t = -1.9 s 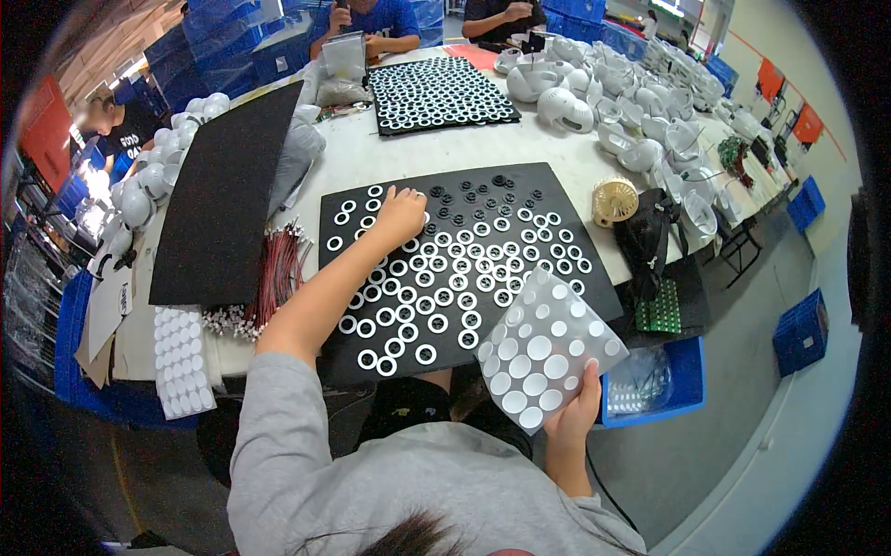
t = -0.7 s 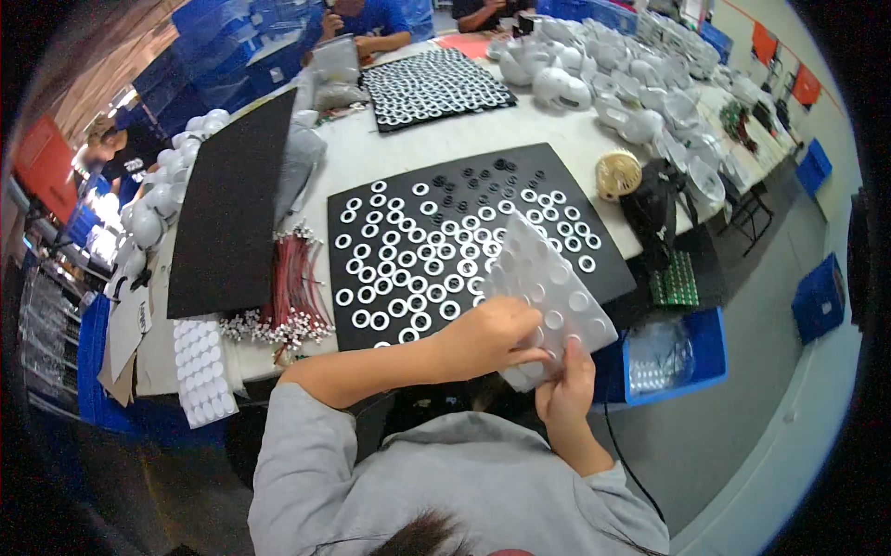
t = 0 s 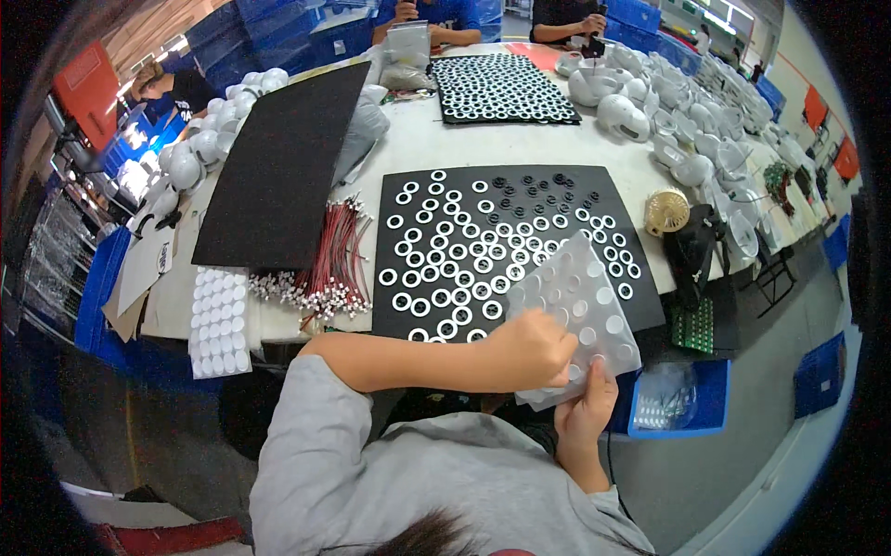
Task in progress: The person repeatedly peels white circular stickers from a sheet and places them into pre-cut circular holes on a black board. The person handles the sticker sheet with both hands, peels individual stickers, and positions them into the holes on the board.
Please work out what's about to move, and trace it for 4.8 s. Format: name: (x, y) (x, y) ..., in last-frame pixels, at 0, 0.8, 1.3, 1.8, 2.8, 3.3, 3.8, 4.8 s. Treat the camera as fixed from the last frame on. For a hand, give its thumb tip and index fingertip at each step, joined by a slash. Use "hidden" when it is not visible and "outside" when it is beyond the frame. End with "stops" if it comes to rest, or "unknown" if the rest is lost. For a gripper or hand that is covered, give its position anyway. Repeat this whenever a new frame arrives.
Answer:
translucent sheet of white circular stickers: (574, 320) (577, 336) (615, 341) (615, 343) (606, 348) (598, 345) (597, 349) (611, 352)
white ring sticker: hidden hidden hidden hidden hidden hidden (589, 342) (515, 210)
left hand: (560, 359)/(552, 354) (564, 360)/(554, 353) (489, 204)/(480, 206) (489, 208)/(479, 209) (475, 210)/(467, 208) (557, 273)/(540, 266) (585, 359)/(570, 350) (510, 205)/(500, 207)
right hand: (604, 360)/(587, 344) (617, 368)/(602, 348) (657, 369)/(650, 346) (655, 371)/(648, 349) (650, 373)/(640, 351) (643, 371)/(630, 348) (627, 374)/(617, 351) (653, 375)/(644, 355)

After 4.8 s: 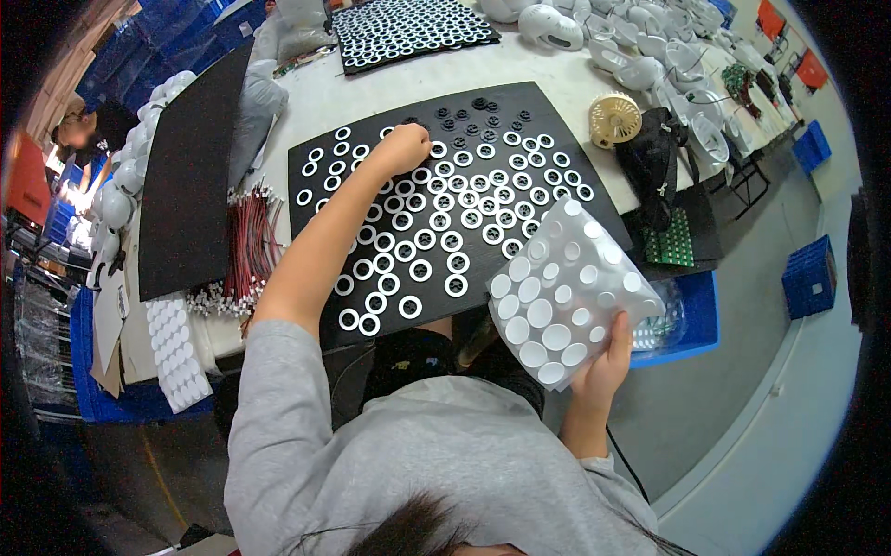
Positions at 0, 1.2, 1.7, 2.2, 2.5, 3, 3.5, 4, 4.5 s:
translucent sheet of white circular stickers: (571, 293) (550, 286) (557, 279) (571, 289) (567, 290) (558, 295) (563, 288) (558, 310) (596, 288)
white ring sticker: hidden (530, 297) (490, 281) (417, 141) (418, 142) (417, 140) (420, 143) (420, 143) hidden
white ring sticker: hidden hidden hidden hidden hidden hidden hidden (528, 307) (481, 149)
left hand: (430, 144)/(421, 149) (528, 329)/(501, 314) (486, 262)/(480, 261) (411, 136)/(405, 140) (407, 139)/(403, 141) (405, 137)/(398, 137) (532, 323)/(501, 299) (517, 332)/(502, 318) (474, 155)/(466, 157)

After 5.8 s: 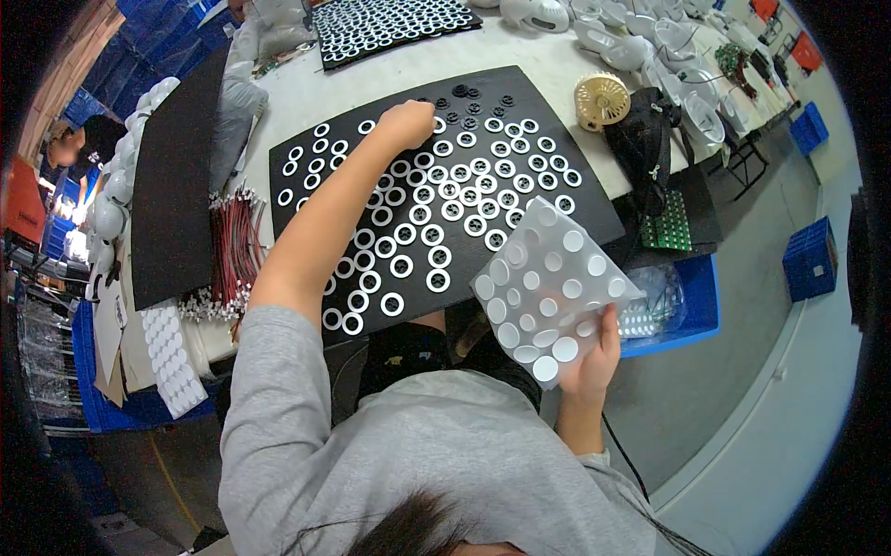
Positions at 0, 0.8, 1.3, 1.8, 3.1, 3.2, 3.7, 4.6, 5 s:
translucent sheet of white circular stickers: (553, 289) (543, 294) (543, 294) (544, 293) (531, 259) (531, 258) (529, 257) (538, 260) (553, 255)
white ring sticker: (439, 125) (429, 124) (434, 127) (438, 130) (419, 132) stops
left hand: (426, 121)/(421, 123) (427, 122)/(412, 121) (429, 121)/(421, 119) (423, 155)/(435, 140) (524, 367)/(501, 335) (525, 368)/(502, 336) (521, 365)/(509, 333) (517, 354)/(505, 343) (539, 363)/(522, 337)
right hand: (613, 308)/(587, 283) (606, 309)/(583, 284) (606, 309)/(582, 284) (608, 309)/(581, 284) (578, 310)/(537, 277) (577, 312)/(537, 279) (587, 319)/(551, 281) (602, 316)/(567, 276) (606, 324)/(580, 282)

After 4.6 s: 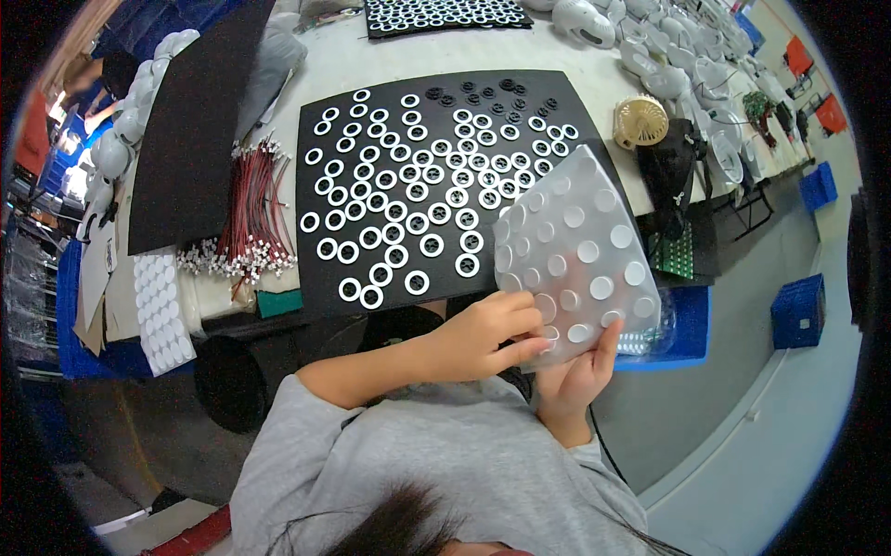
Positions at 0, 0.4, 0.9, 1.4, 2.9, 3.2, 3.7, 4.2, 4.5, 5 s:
translucent sheet of white circular stickers: (574, 260) (589, 257) (610, 259) (627, 280) (592, 255) (592, 265) (593, 255) (590, 255) (593, 254) (624, 271)
white ring sticker: hidden (561, 305) (542, 259) (435, 89) stops
white ring sticker: hidden hidden hidden hidden hidden hidden hidden hidden (560, 297) (477, 100)
left hand: (542, 348)/(530, 337) (560, 360)/(548, 333) (520, 255)/(515, 251) (428, 86)/(425, 88) (555, 330)/(541, 296) (548, 335)/(538, 307) (538, 320)/(531, 307) (569, 331)/(540, 310) (550, 321)/(532, 312) (472, 95)/(458, 112)
right hand: (624, 322)/(597, 280) (626, 331)/(608, 287) (649, 320)/(637, 281) (666, 330)/(658, 296) (633, 333)/(607, 284) (612, 332)/(603, 290) (622, 322)/(602, 279) (629, 323)/(605, 277) (635, 321)/(611, 278) (668, 319)/(657, 281)

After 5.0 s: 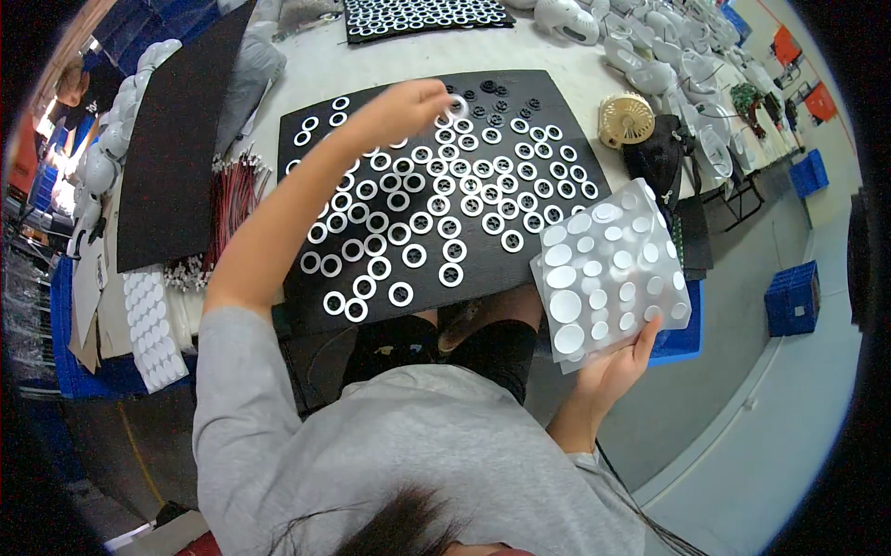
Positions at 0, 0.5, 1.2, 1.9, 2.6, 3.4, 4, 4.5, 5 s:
translucent sheet of white circular stickers: (611, 274) (598, 277) (590, 279) (589, 282) (588, 285) (576, 271) (547, 318) (543, 371) (571, 322)
white ring sticker: (455, 107) (427, 102) (430, 107) stops
white ring sticker: hidden hidden hidden hidden hidden hidden hidden (501, 406) (455, 227)
left hand: (450, 101)/(437, 118) (419, 95)/(412, 100) (430, 106)/(425, 98) (414, 126)/(432, 112) (413, 130)/(425, 109) (532, 330)/(503, 301) (503, 344)/(487, 313) (498, 403)/(503, 395) (447, 227)/(436, 231)
right hand: (656, 320)/(645, 283) (648, 324)/(634, 285) (642, 322)/(627, 286) (642, 325)/(627, 288) (642, 329)/(625, 292) (624, 323)/(600, 284) (606, 331)/(570, 294) (557, 329)/(520, 310) (604, 315)/(577, 289)

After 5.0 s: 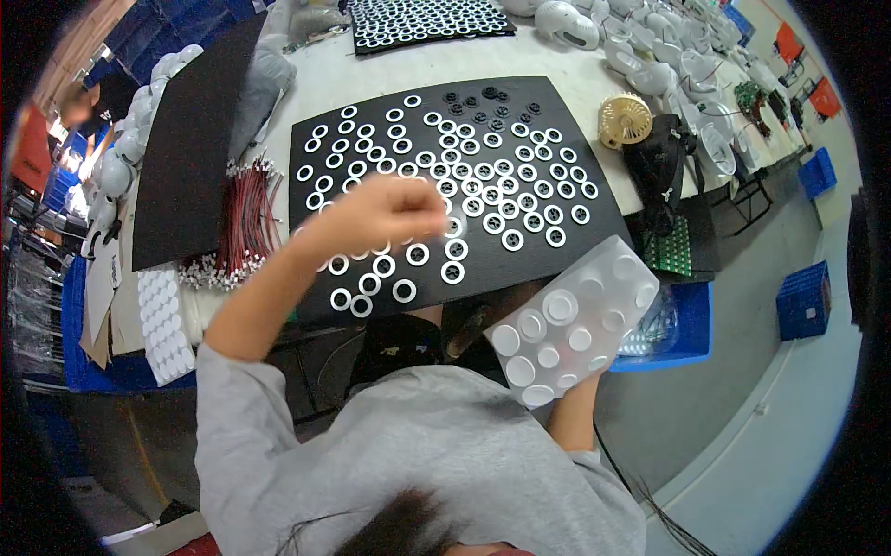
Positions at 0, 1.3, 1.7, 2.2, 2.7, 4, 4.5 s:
translucent sheet of white circular stickers: (574, 321) (557, 327) (551, 324) (488, 313) (460, 368) (444, 404) (435, 358)
white ring sticker: (450, 225) (448, 106) stops
white ring sticker: (560, 307) (537, 311) (533, 311) (454, 311) (435, 328) (425, 368) (486, 264)
left hand: (443, 226)/(433, 231) (442, 106)/(429, 106) (497, 212)/(484, 214) (445, 346)/(443, 321) (410, 349)/(414, 344) (416, 369)/(373, 351) (355, 414)/(348, 400)
right hand: (607, 314)/(579, 287) (601, 321)/(579, 298) (594, 314)/(568, 292) (581, 295)/(549, 269) (510, 296)/(472, 285) (434, 367)/(432, 360) (500, 263)/(500, 263)

